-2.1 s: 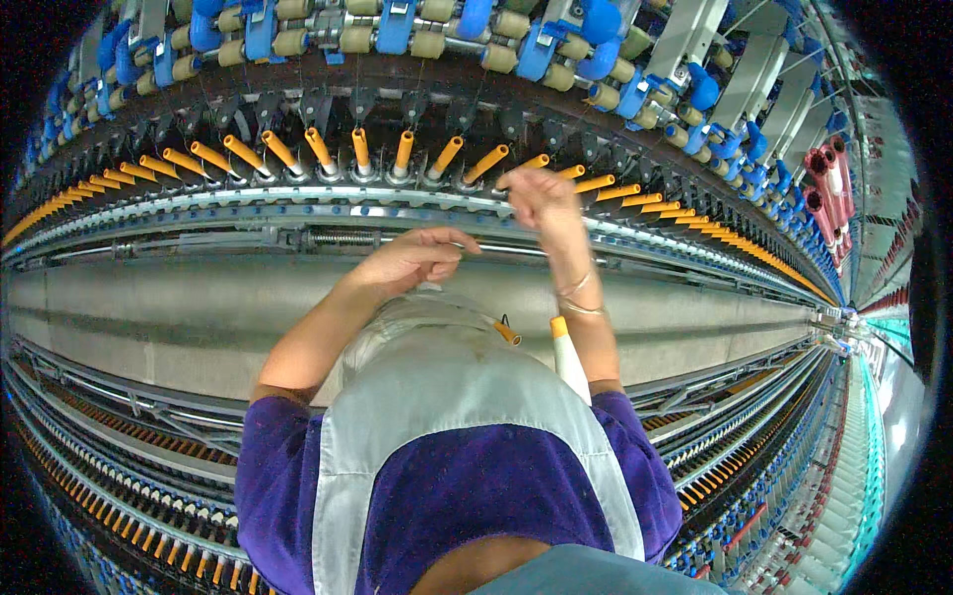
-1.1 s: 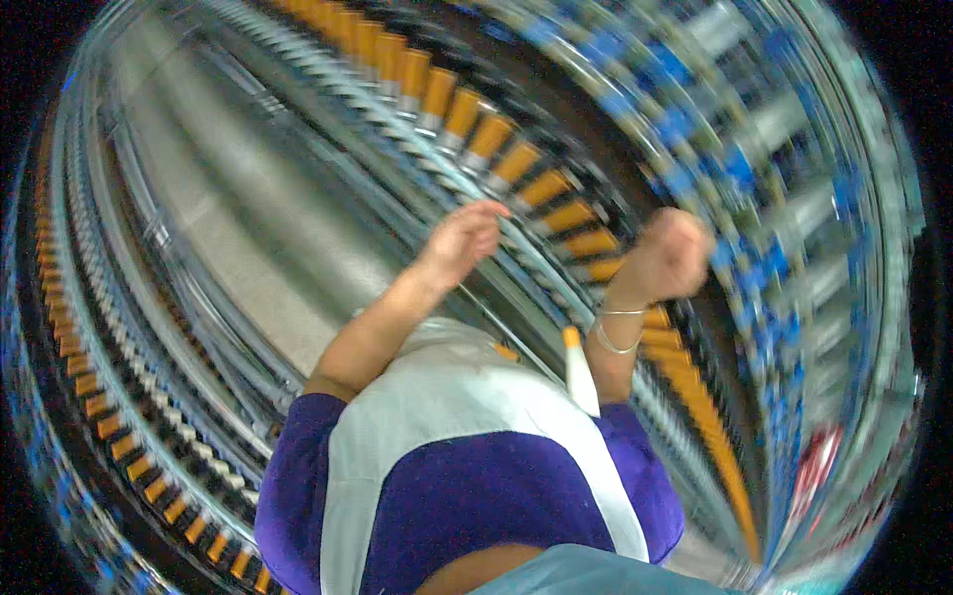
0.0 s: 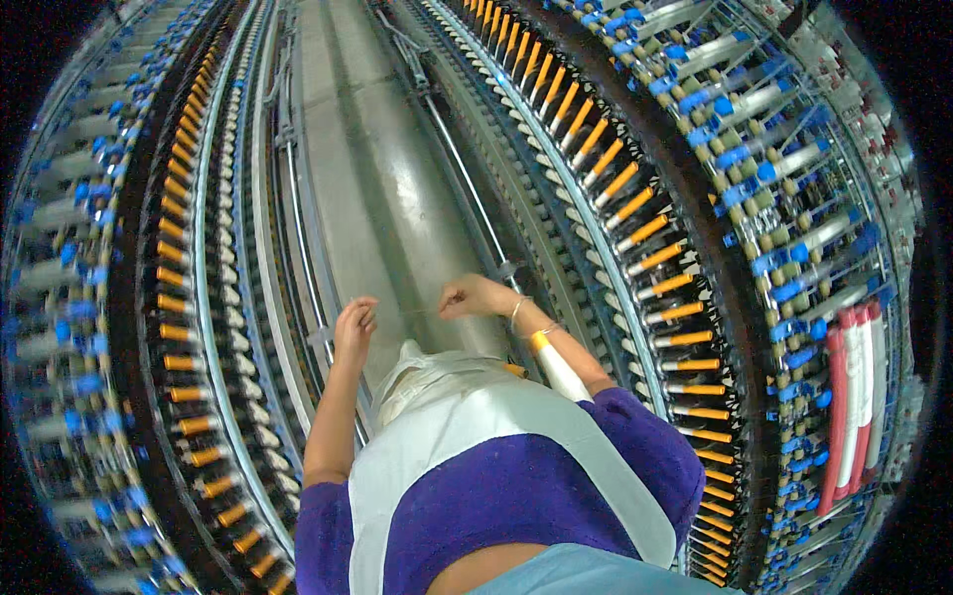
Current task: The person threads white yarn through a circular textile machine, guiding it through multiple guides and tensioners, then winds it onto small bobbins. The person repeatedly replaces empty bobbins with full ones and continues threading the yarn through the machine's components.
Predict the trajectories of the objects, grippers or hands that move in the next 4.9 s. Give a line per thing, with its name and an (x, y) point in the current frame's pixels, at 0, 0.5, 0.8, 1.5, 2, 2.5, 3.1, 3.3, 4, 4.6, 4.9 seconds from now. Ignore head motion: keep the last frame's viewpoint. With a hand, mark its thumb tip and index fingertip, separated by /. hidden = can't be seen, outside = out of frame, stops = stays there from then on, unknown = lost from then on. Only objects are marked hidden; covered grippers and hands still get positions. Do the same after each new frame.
empty yellow bobbin tube: hidden hidden hidden (535, 115) (535, 113) (484, 31) (509, 78) (490, 70) (532, 38) (532, 26) (520, 23)
left hand: (367, 307)/(374, 303) (404, 103)/(410, 101) (415, 64)/(419, 64) (441, 55)/(443, 58) (452, 52)/(454, 53) (477, 7)/(484, 7) (489, 48)/(487, 58) (490, 42)/(490, 48) (559, 19)/(548, 18) (564, 21)/(553, 19) (535, 35)/(535, 37)
right hand: (450, 315)/(444, 309) (524, 71)/(525, 78) (536, 49)/(538, 56) (500, 118)/(501, 118) (518, 96)/(520, 100) (492, 40)/(499, 37) (498, 74)/(501, 75) (482, 95)/(490, 95) (545, 40)/(548, 46) (547, 36)/(550, 40) (515, 87)/(516, 92)

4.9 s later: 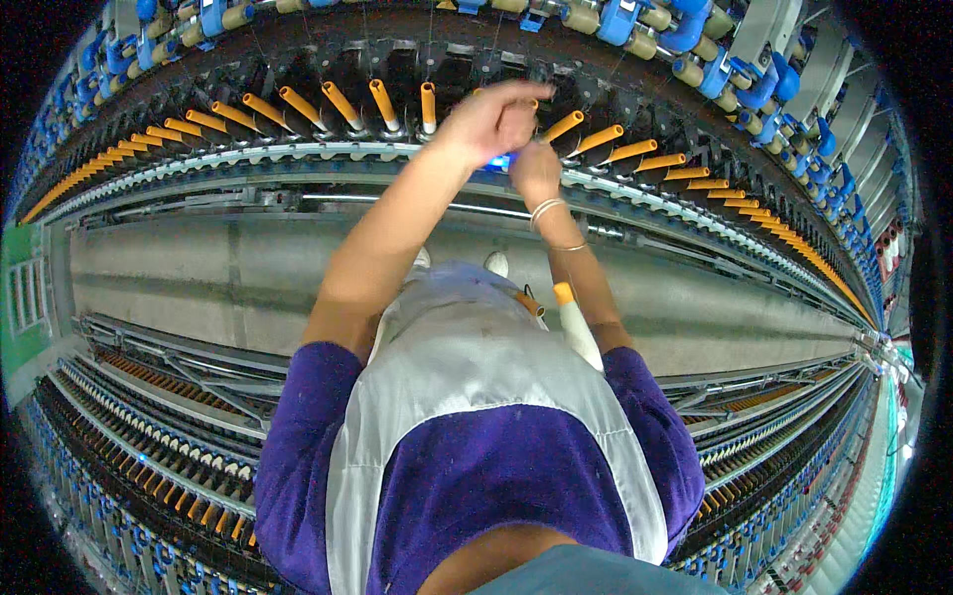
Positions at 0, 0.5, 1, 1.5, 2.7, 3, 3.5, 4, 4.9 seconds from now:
left hand: (531, 89)/(538, 95) (464, 181)/(467, 184) (475, 194)/(473, 197) (416, 151)/(423, 152) (505, 167)/(492, 138) (512, 168)/(497, 136) (541, 167)/(548, 164) (475, 206)/(482, 215) (379, 233)/(397, 210)
right hand: (514, 152)/(518, 154) (510, 189)/(516, 188) (529, 210)/(539, 203) (515, 156)/(517, 163) (556, 209)/(551, 202) (539, 199)/(535, 190) (585, 157)/(580, 153) (588, 76)/(580, 73) (222, 2)/outside

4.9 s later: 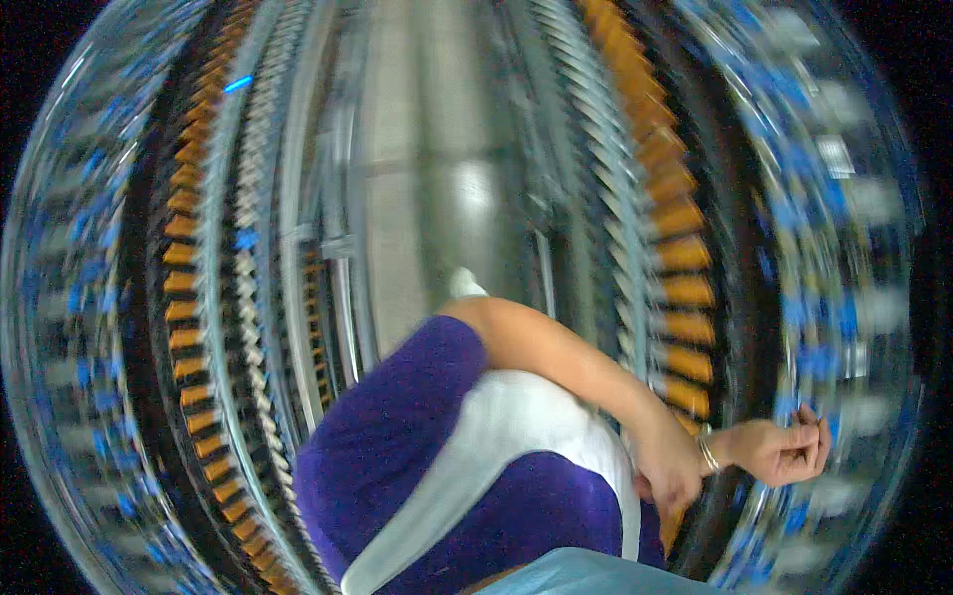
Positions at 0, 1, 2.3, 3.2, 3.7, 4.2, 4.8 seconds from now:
left hand: (660, 502)/(666, 497) (106, 81)/(104, 85) (106, 97)/(104, 102) (135, 91)/(135, 98) (137, 86)/(136, 90) (205, 77)/(206, 81) (198, 117)/(203, 122)
right hand: (814, 416)/(811, 411) (304, 36)/(307, 43) (326, 13)/(326, 21) (137, 73)/(138, 77) (191, 59)/(197, 60) (252, 76)/(254, 77) (424, 33)/(428, 34)

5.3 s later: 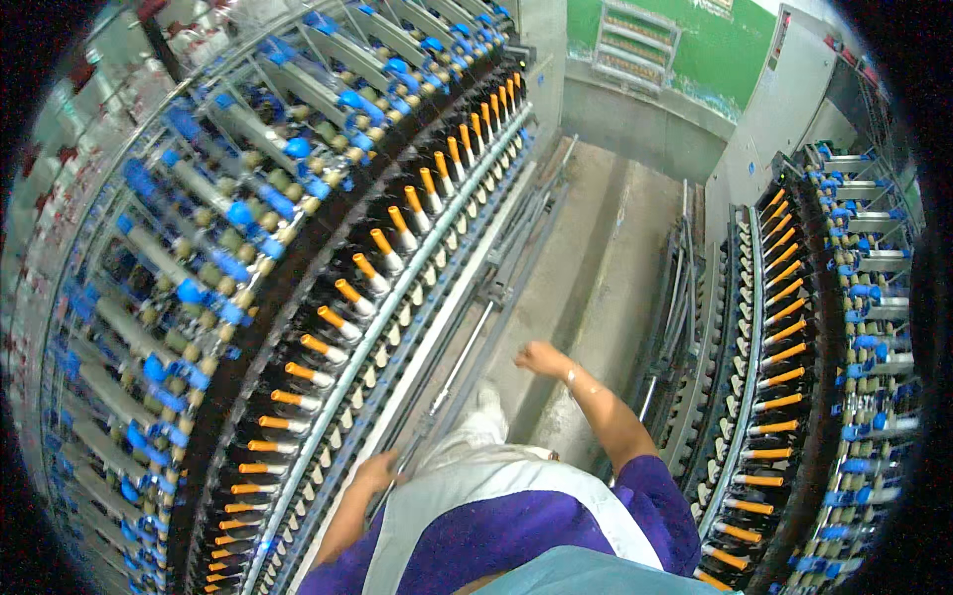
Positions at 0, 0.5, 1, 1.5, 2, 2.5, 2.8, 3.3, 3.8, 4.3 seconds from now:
left hand: (393, 463)/(387, 459) (498, 231)/(499, 218) (490, 69)/(489, 62) (442, 42)/(436, 47) (438, 41)/(434, 48) (513, 177)/(506, 178) (491, 357)/(493, 365) (409, 511)/(408, 517) (320, 527)/(321, 522) (303, 526)/(304, 520)
right hand: (517, 362)/(526, 364) (499, 70)/(498, 73) (391, 7)/(390, 9) (397, 4)/(398, 5) (390, 9)/(390, 8) outside (426, 101)/(408, 101) (170, 394)/(155, 389) (157, 384)/(151, 371) (156, 398)/(158, 382)

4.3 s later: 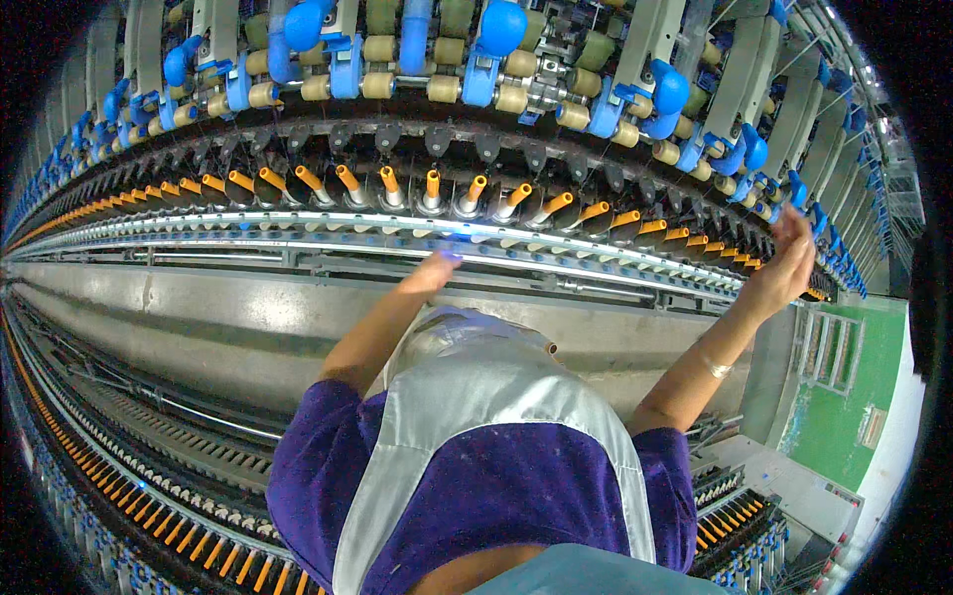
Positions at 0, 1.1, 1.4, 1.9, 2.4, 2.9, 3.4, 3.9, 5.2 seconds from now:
yellow bobbin with white yarn: (474, 193) (471, 172) (471, 190) (483, 253) (473, 210) (495, 207) (499, 246) (315, 311) (393, 225)
left hand: (460, 255)/(460, 249) (459, 137)/(515, 115) (456, 134)/(503, 117) (488, 211)/(500, 210) (466, 164)/(505, 146) (487, 159)/(516, 142) (500, 196)/(515, 182) (326, 320)/(322, 305) (379, 219)/(386, 208)
right hand: (799, 237)/(790, 211) (476, 295)/(476, 248) (498, 270)/(485, 253) (512, 253)/(501, 272) (491, 275)/(480, 260) (510, 264)/(501, 251) (543, 260)/(529, 270) (467, 250)/(469, 254) (589, 245)/(585, 244)

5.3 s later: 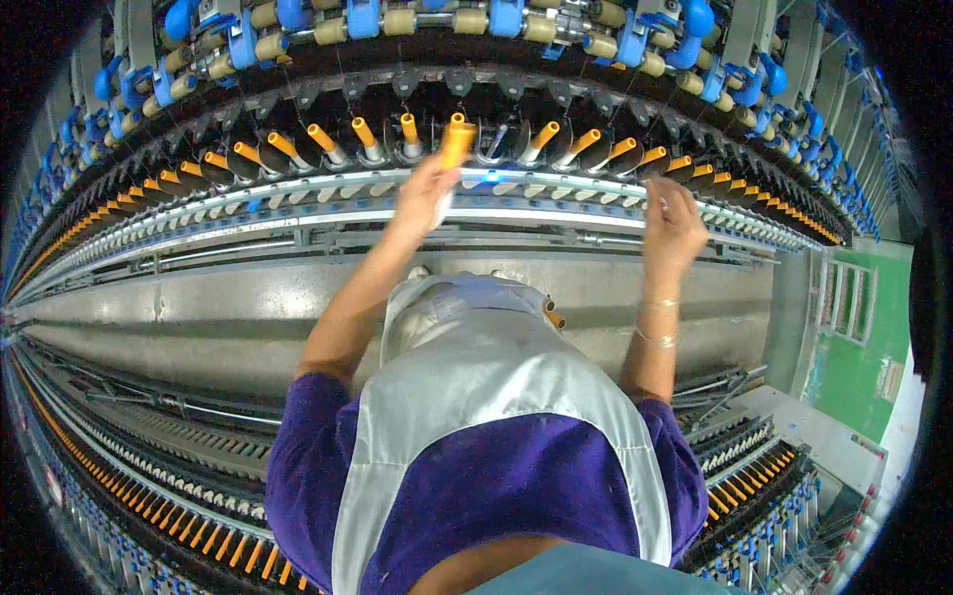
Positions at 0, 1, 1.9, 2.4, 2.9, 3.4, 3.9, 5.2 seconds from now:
yellow bobbin with white yarn: (448, 171) (500, 133) stops
yellow bobbin with white yarn: (457, 120) (457, 120) (457, 120) (457, 120) (457, 120) (459, 131) (531, 113) (491, 267)
left hand: (457, 169)/(461, 158) (462, 184)/(468, 188) (529, 155)/(525, 173) (438, 194)/(438, 192) (443, 183)/(446, 182) (473, 131)/(451, 106) outside (520, 175)/(532, 183)
right hand: (653, 190)/(650, 191) (817, 52)/(805, 22) outside (463, 101)/(478, 102) (481, 125)/(495, 125) (542, 247)/(543, 242) (524, 195)/(510, 165) (527, 183)/(516, 200)

